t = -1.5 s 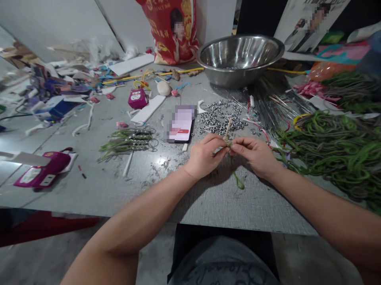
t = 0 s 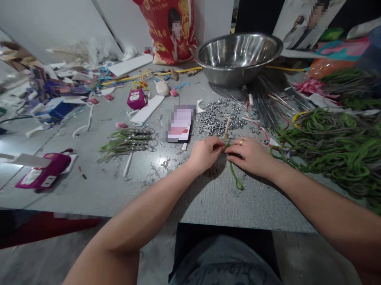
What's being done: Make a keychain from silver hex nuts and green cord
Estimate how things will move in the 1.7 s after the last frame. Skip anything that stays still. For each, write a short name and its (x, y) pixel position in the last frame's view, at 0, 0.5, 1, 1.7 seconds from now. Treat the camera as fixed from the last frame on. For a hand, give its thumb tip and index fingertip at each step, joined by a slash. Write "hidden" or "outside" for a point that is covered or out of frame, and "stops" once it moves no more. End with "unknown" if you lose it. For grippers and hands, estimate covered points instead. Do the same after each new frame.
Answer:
left hand: (221, 147)/(223, 149) (224, 157)/(224, 154) (220, 152)/(223, 155) (221, 151)/(222, 154)

